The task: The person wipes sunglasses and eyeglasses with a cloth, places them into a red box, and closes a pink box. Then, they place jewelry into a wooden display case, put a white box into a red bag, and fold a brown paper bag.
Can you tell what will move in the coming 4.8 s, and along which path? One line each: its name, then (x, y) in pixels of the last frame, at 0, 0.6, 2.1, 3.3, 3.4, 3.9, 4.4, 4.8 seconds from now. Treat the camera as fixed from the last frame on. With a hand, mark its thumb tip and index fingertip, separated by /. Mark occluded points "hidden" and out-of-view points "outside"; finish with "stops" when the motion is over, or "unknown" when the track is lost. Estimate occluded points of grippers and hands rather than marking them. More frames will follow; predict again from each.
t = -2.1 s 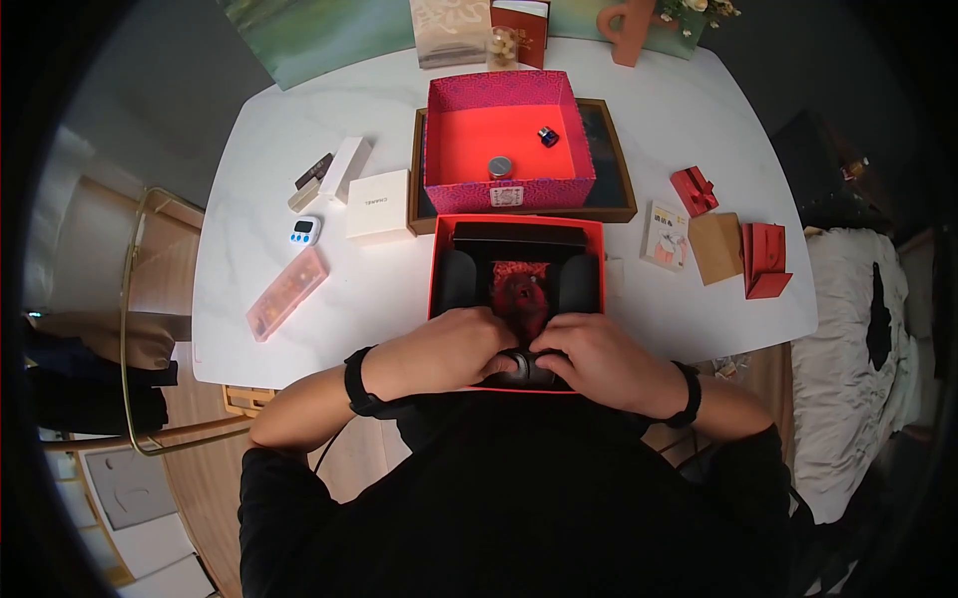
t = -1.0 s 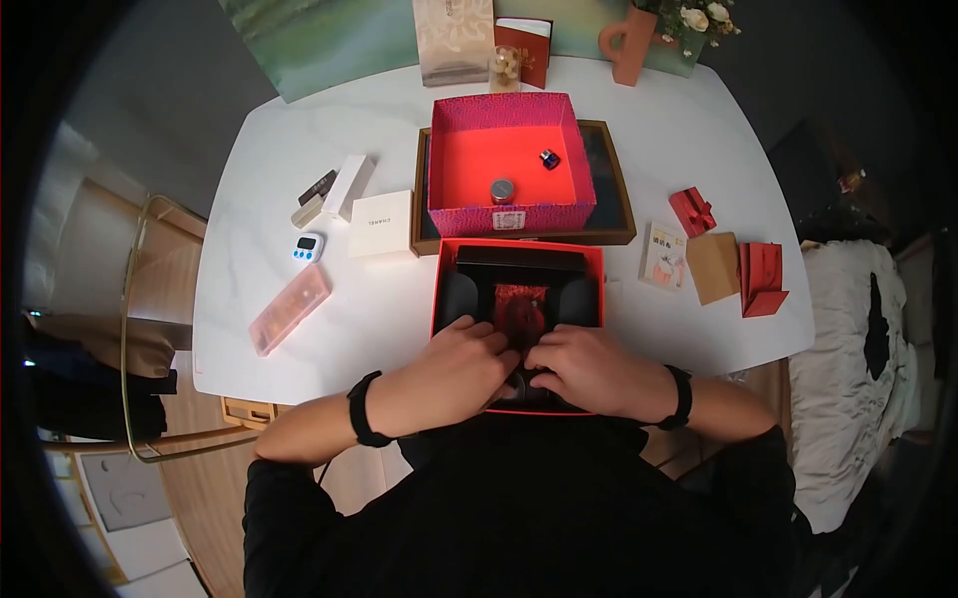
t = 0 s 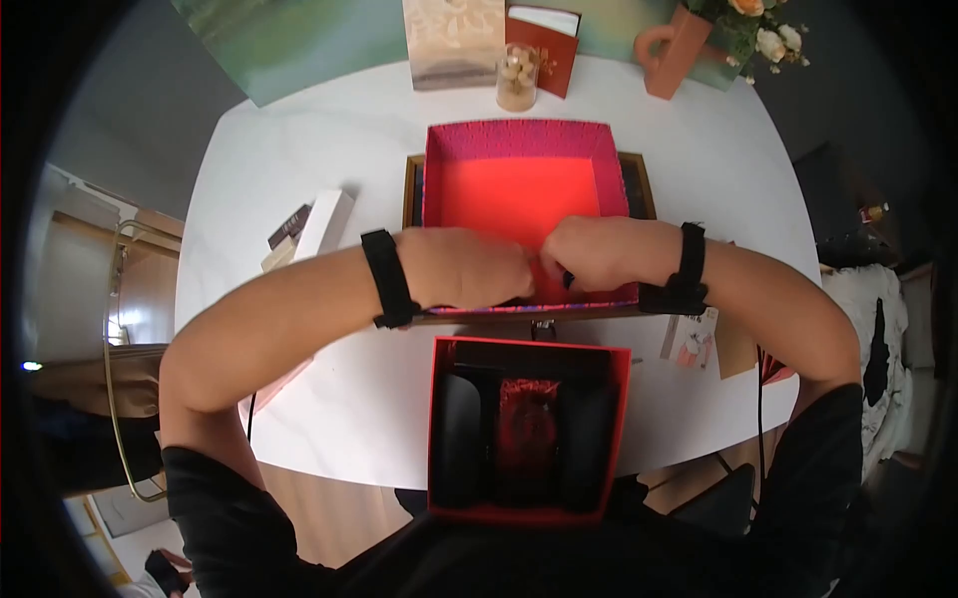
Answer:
blue jar with wide silver cap: (504, 301) (483, 375) (515, 402) (513, 408) (512, 410) (509, 403) stops
small dark bottle with silver cap: (567, 278) (674, 304) hidden hidden hidden hidden hidden hidden
left hand: (501, 292)/(508, 294) (464, 393)/(483, 352) (501, 406)/(514, 388) (492, 410)/(506, 398) (487, 413)/(502, 401) (493, 402)/(500, 391) stops
right hand: (581, 289)/(560, 278) (622, 306)/(632, 337) (566, 406)/(558, 393) (559, 401)/(550, 388) (558, 403)/(546, 387) (533, 423)/(532, 401) (540, 438)/(527, 406) (541, 441)/(526, 420)

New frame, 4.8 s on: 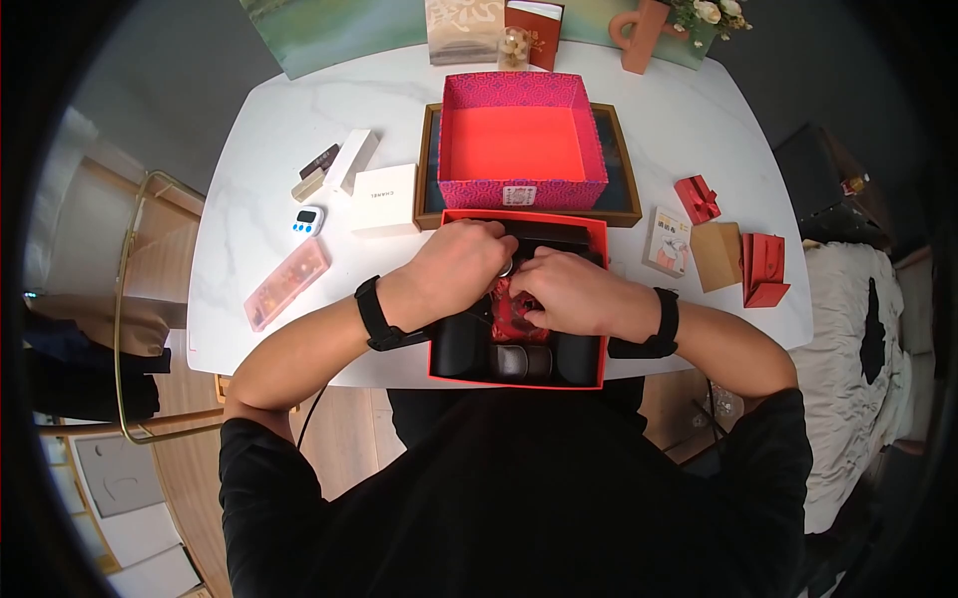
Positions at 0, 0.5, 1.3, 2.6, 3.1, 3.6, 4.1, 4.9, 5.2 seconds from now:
white printed carton of cleaning wipes: (668, 242) (668, 242) (668, 242) (668, 242) (668, 242) (670, 224) (661, 298) (538, 292) (538, 299)
left hand: (495, 271)/(496, 258) (495, 277)/(499, 262) (499, 272)/(507, 261) (450, 350)/(447, 320) (454, 347)/(441, 314) (442, 350)/(422, 301) (442, 325)/(423, 273) (489, 318)/(472, 283) (490, 324)/(478, 287)
right hand: (535, 318)/(520, 297) (531, 331)/(516, 308) (547, 282)/(550, 273) (614, 288)/(612, 279) (629, 270)/(670, 233) (645, 249)/(674, 222) (714, 280)/(673, 266) (558, 310)/(560, 284) (560, 318)/(562, 287)

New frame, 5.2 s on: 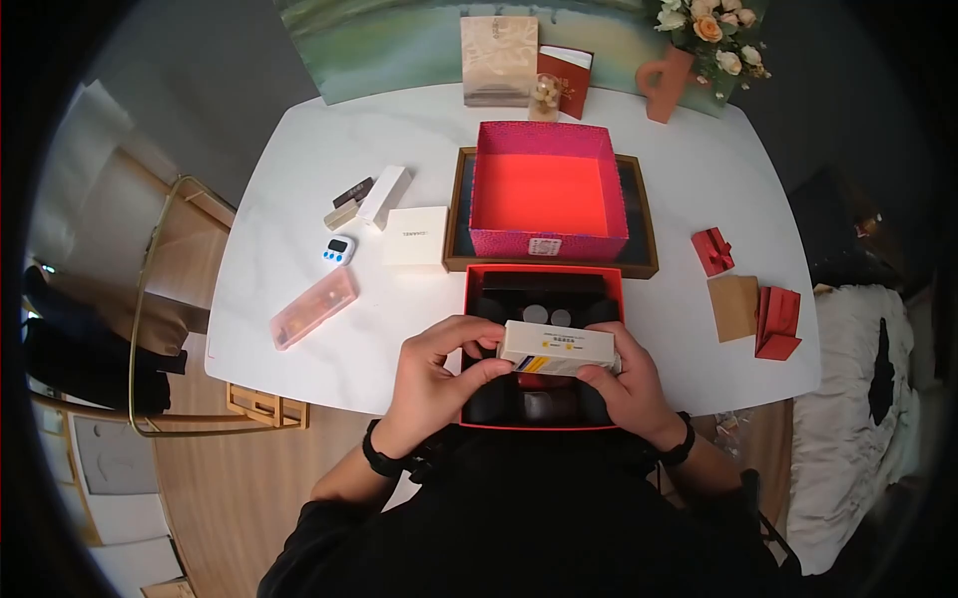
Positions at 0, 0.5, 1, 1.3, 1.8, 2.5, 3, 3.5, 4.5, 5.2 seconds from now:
white printed carton of cleaning wipes: (557, 350) (538, 351) (516, 344) (541, 350) (544, 376) (595, 371) (586, 355) (574, 359) (553, 385) (536, 355)
small white wipe packet: hidden hidden (616, 339) (579, 362) (532, 346) hidden hidden hidden hidden hidden
left hand: (510, 369)/(502, 335) (507, 362)/(471, 353) (464, 390)/(480, 363) (497, 390)/(518, 375) (509, 416)/(540, 402) (511, 423)/(518, 399) (543, 393)/(544, 314) (522, 388)/(531, 318) (499, 454)/(541, 370) (479, 425)/(487, 340)
right hand: (575, 367)/(579, 338) (560, 371)/(562, 347) (622, 339)/(609, 320) (583, 358)/(575, 353) (559, 336)/(554, 308) (579, 364)/(560, 335) (594, 347)/(588, 317) (597, 350)/(583, 319) (576, 383)/(560, 334) (550, 363)/(551, 310)

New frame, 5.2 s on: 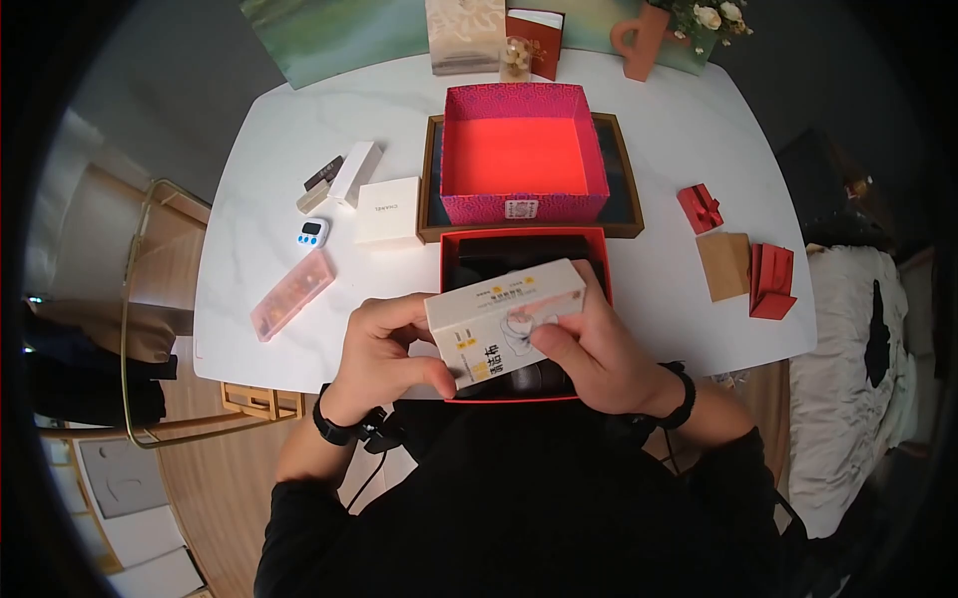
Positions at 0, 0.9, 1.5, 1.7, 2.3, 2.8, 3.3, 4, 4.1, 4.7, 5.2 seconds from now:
pink patterned box lid: (521, 154) (521, 154) (519, 153) (516, 132) (511, 93) (530, 246) (550, 275) (506, 148) (475, 87) (545, 266) (531, 311)
white printed carton of cleaning wipes: (504, 323) (361, 290) (376, 290) stops
left hand: (460, 402)/(463, 310) (346, 281)/(341, 278) (449, 186)/(424, 195) (455, 175)/(437, 190) (442, 215)/(430, 143) (428, 231)/(438, 171) (426, 246)/(438, 176) (428, 237)/(382, 30) (338, 163)/(304, 52) (431, 349)/(440, 283) (460, 355)/(458, 319)
right hand: (530, 330)/(529, 273) (629, 162)/(631, 160) (576, 168)/(593, 181) (595, 156)/(602, 170) (618, 149)/(618, 131) (622, 245)/(611, 186) (671, 210)/(632, 168) (589, 161)/outside unknown

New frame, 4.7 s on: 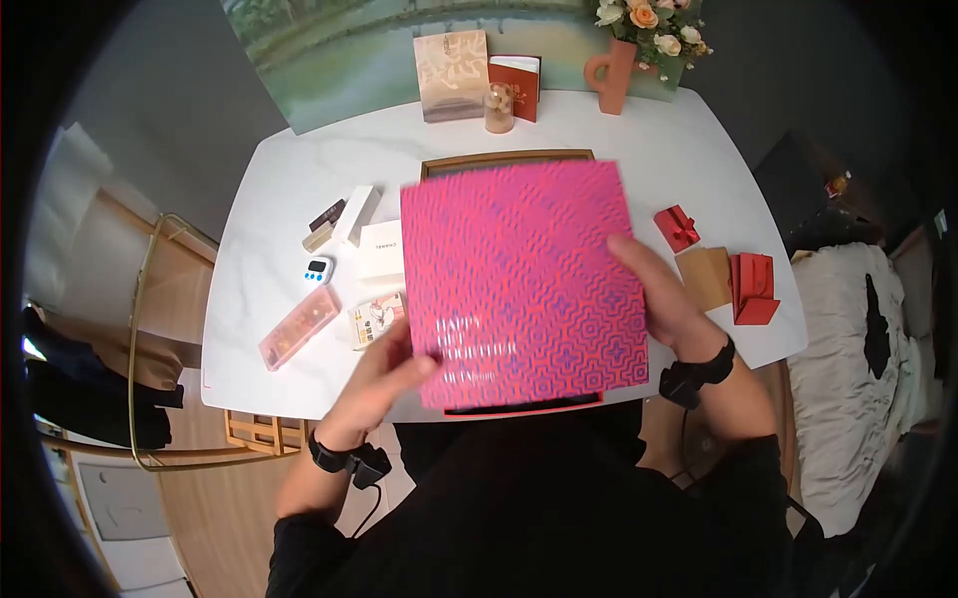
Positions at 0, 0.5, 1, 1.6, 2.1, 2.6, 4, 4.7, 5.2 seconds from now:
pink patterned box lid: (524, 284) (517, 328) (524, 327) (517, 326) (517, 337) (516, 326) (513, 360) (522, 330) (672, 148)
red box base: (524, 405) hidden hidden hidden hidden hidden hidden hidden (673, 215)
left hand: (428, 359)/(436, 307) (455, 370)/(454, 342) (459, 355)/(449, 353) (462, 353)/(460, 358) (459, 318)/(463, 312) (459, 305)/(460, 297) (440, 312)/(439, 295) (459, 350)/(463, 311) (463, 265)/(473, 231)
right hand: (609, 238)/(574, 236) (595, 280)/(570, 276) (592, 281)/(570, 281) (581, 287)/(571, 275) (582, 292)/(564, 290) (575, 274)/(559, 286) (567, 318)/(566, 285) (591, 341)/(583, 287) (732, 152)/(705, 150)

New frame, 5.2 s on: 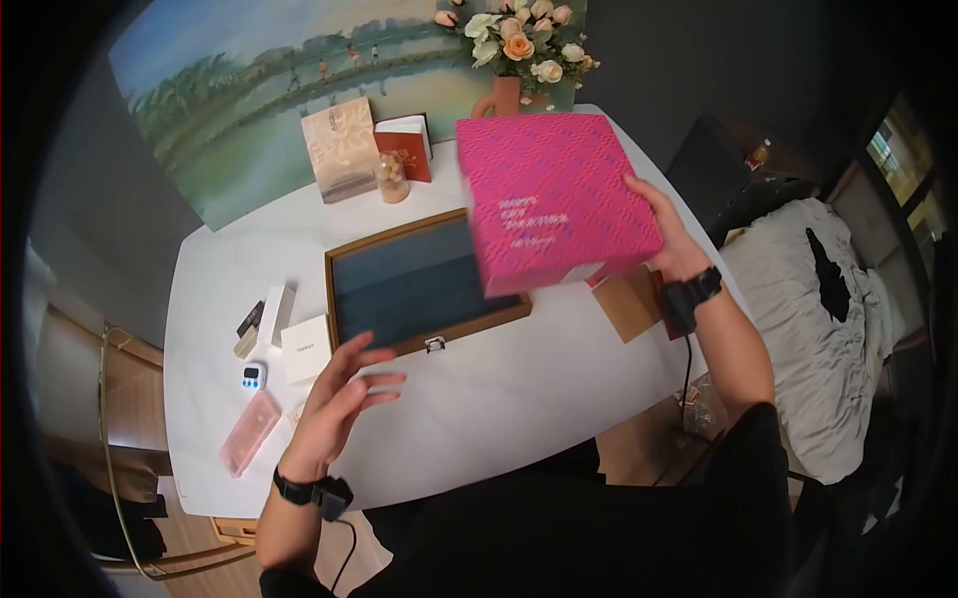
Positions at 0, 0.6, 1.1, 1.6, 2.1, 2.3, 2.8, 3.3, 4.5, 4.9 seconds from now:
pink patterned box lid: (555, 194) (605, 173) (590, 180) stops
red box base: (561, 275) (617, 226) (608, 233) (610, 236) hidden hidden hidden hidden hidden hidden
small red gift box with bow: (589, 262) (589, 262) (589, 262) (589, 262) (589, 262) (589, 262) (589, 262) (589, 262) (453, 406) (433, 416)
left hand: (355, 382)/(369, 333) (349, 428)/(351, 407) (346, 429)/(346, 406) (354, 429)/(356, 404) (376, 449)/(361, 428) (391, 456)/(378, 443) (415, 477)/(403, 465) (419, 468)/(411, 446) (452, 435)/(426, 370) (442, 441)/(418, 391)
right hand: (626, 176)/(597, 180) (641, 158)/(626, 167) (628, 166)/(618, 176) (628, 176)/(625, 189) (659, 254)/(664, 234) (610, 336)/(613, 330) (487, 453)/(503, 449) (491, 423)/(514, 420) (465, 429)/(440, 380) (448, 435)/(422, 389)

